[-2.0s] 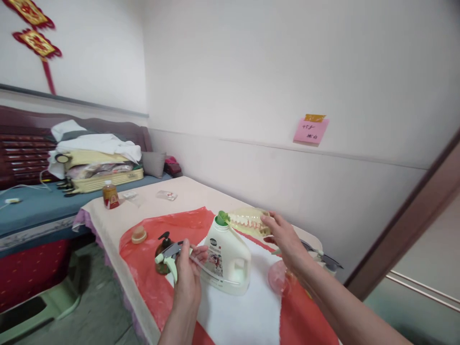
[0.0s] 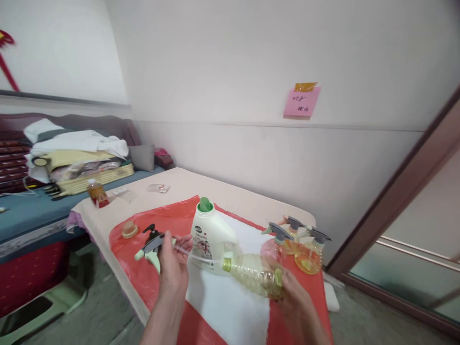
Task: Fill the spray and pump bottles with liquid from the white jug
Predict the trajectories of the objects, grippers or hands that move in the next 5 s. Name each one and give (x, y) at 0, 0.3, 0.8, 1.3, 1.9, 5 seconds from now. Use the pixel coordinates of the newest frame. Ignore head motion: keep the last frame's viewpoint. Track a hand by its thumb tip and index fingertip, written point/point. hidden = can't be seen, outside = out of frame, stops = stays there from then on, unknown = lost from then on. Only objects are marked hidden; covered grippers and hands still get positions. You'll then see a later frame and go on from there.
ribbed yellow spray bottle: (254, 274) (234, 275) (240, 280) (233, 281) (232, 279) (191, 212)
gray and green spray head: (152, 248) (178, 251) (188, 252) (179, 251) (181, 249) (189, 199)
left hand: (170, 231)/(177, 239) (192, 238)/(202, 245) (209, 243)/(217, 249) (201, 241)/(206, 250) (202, 240)/(207, 250) (160, 252)/(146, 243)
right hand: (279, 272)/(270, 262) (260, 281)/(253, 270) (262, 275)/(248, 286) (251, 292)/(248, 270) (252, 288)/(246, 271) unknown

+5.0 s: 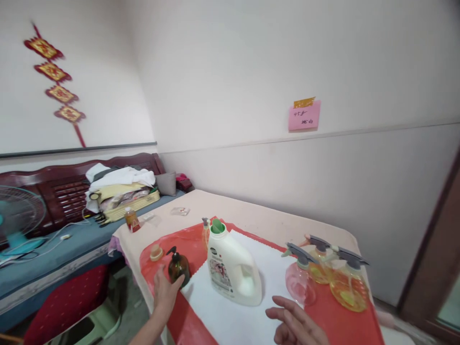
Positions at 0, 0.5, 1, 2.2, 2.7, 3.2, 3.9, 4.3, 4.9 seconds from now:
brown pump bottle: (179, 268) (194, 235) stops
pink spray bottle: (300, 283) (300, 283) (300, 283) (300, 281) (278, 330) (263, 323) (255, 317) (255, 317) (254, 310)
gray and green spray head: (300, 255) (300, 255) (300, 255) (307, 253) (261, 265) (219, 265) (213, 264) (209, 263) (207, 262)
left hand: (182, 274)/(170, 265) (200, 240)/(189, 229) (190, 243)/(176, 236) (286, 303)/(283, 300) (282, 300)/(280, 287) (233, 269)/(241, 267) (226, 266)/(235, 268) (223, 263)/(231, 265) (222, 262)/(231, 265)

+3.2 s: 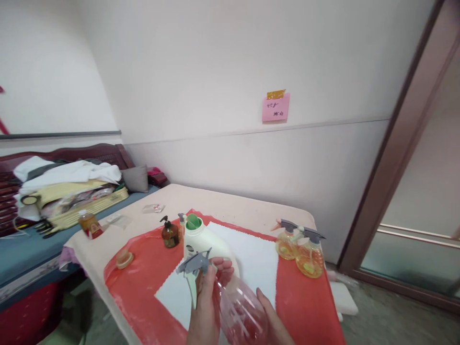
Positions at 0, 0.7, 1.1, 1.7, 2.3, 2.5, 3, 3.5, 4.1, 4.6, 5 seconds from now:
pink spray bottle: (241, 312) (234, 308) (233, 308) (232, 302) (233, 307) (246, 300) (250, 265) (221, 219) (200, 199) (200, 202) (232, 239)
gray and green spray head: (195, 265) (188, 265) (183, 265) (180, 265) (172, 269) (149, 277) (147, 272) (142, 270) (140, 271) (138, 272) (144, 270)
left hand: (210, 266)/(219, 262) (203, 265)/(212, 264) (200, 262)/(209, 262) (198, 261)/(208, 262) (188, 260)/(200, 259) (167, 259)/(182, 259) (163, 256)/(174, 257) (157, 257)/(169, 258) (152, 257)/(165, 258) (151, 257)/(164, 259) (157, 257)/(171, 257)
right hand: (255, 284)/(233, 295) (253, 288)/(229, 297) (253, 289)/(231, 292) (252, 303)/(241, 285) (253, 302)/(245, 283) (259, 287)/(252, 279) (262, 263)/(260, 252) (216, 215)/(225, 200) (184, 200)/(190, 181) (183, 204)/(188, 184) (230, 231)/(234, 234)

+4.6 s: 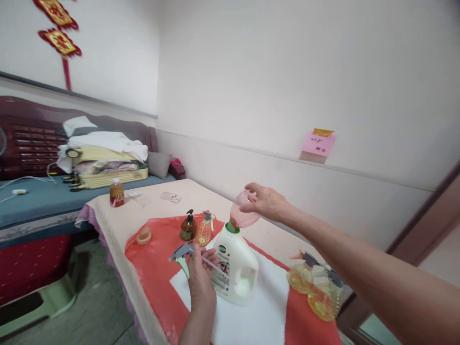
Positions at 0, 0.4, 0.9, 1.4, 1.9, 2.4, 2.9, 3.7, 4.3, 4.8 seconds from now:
pink spray bottle: (245, 209) (266, 253) (268, 308) (278, 310) (270, 305) (267, 303) (263, 309) (267, 311) (246, 268) (206, 248)
gray and green spray head: (183, 253) (189, 253) (196, 256) (241, 267) (236, 263) (232, 262) (232, 261) (232, 259) (211, 249) (191, 230)
left hand: (196, 244)/(203, 249) (202, 246)/(209, 250) (207, 246)/(213, 250) (247, 266)/(252, 268) (244, 265)/(249, 268) (240, 262)/(244, 266) (239, 261)/(243, 266) (239, 262)/(243, 266) (247, 263)/(227, 248) unknown
right hand: (243, 208)/(245, 190) (280, 246)/(275, 250) (292, 303)/(281, 298) (292, 313)/(283, 301) (287, 326)/(271, 298) (282, 329)/(270, 294) (285, 312)/(262, 302) (282, 326)/(268, 300) (289, 317)/(288, 290) unknown

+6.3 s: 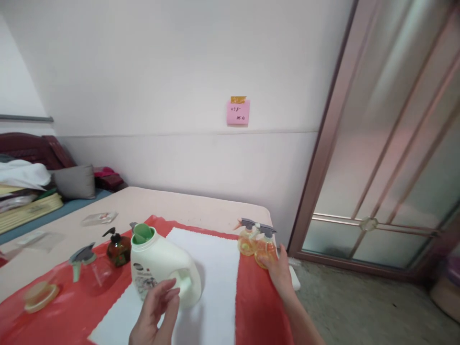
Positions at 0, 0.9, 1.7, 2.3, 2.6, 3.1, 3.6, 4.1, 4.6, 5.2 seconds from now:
ribbed yellow spray bottle: (265, 252) outside (177, 338) (169, 331) (169, 330) (198, 305) (202, 262) (169, 222) (144, 209) (156, 214)
gray and green spray head: (266, 231) (162, 301) (109, 312) (88, 319) (81, 321) outside outside (29, 343) (39, 336) (42, 336)
left hand: (177, 292)/(169, 283) (179, 298)/(189, 297) (139, 288)/(150, 298) (127, 287)/(136, 296) (122, 286)/(131, 296) (71, 299)/(84, 304) (71, 295)/(80, 302) (65, 298)/(75, 304) (64, 295)/(80, 298) (68, 295)/(85, 299)
right hand: (266, 248)/(273, 241) outside/(180, 321) outside/(187, 311) (197, 315)/(183, 306) outside/(191, 302) (215, 296)/(207, 290) (215, 259)/(212, 245) (167, 215)/(175, 202) (122, 197)/(142, 179) (140, 207)/(167, 188)

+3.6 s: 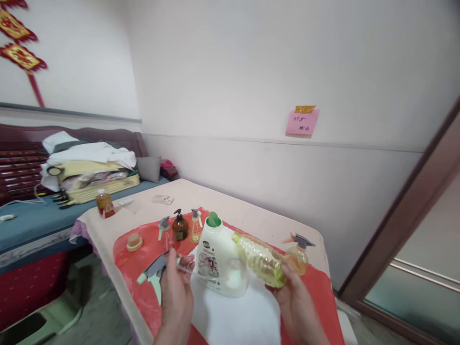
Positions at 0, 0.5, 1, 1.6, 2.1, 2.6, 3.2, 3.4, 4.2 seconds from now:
ribbed yellow spray bottle: (262, 262) (237, 216) (217, 201) (229, 207) (276, 290) (240, 297) (242, 296) (239, 299) (236, 304)
gray and green spray head: (154, 269) (153, 268) (154, 266) (155, 267) (162, 264) (174, 266) (190, 267) stops
right hand: (281, 262)/(274, 249) (245, 210)/(247, 201) (212, 188)/(222, 177) (230, 199)/(242, 188) (296, 284)/(285, 276) (266, 298)/(260, 289) (259, 319)/(262, 294) (254, 326)/(257, 296) (252, 326)/(248, 291)

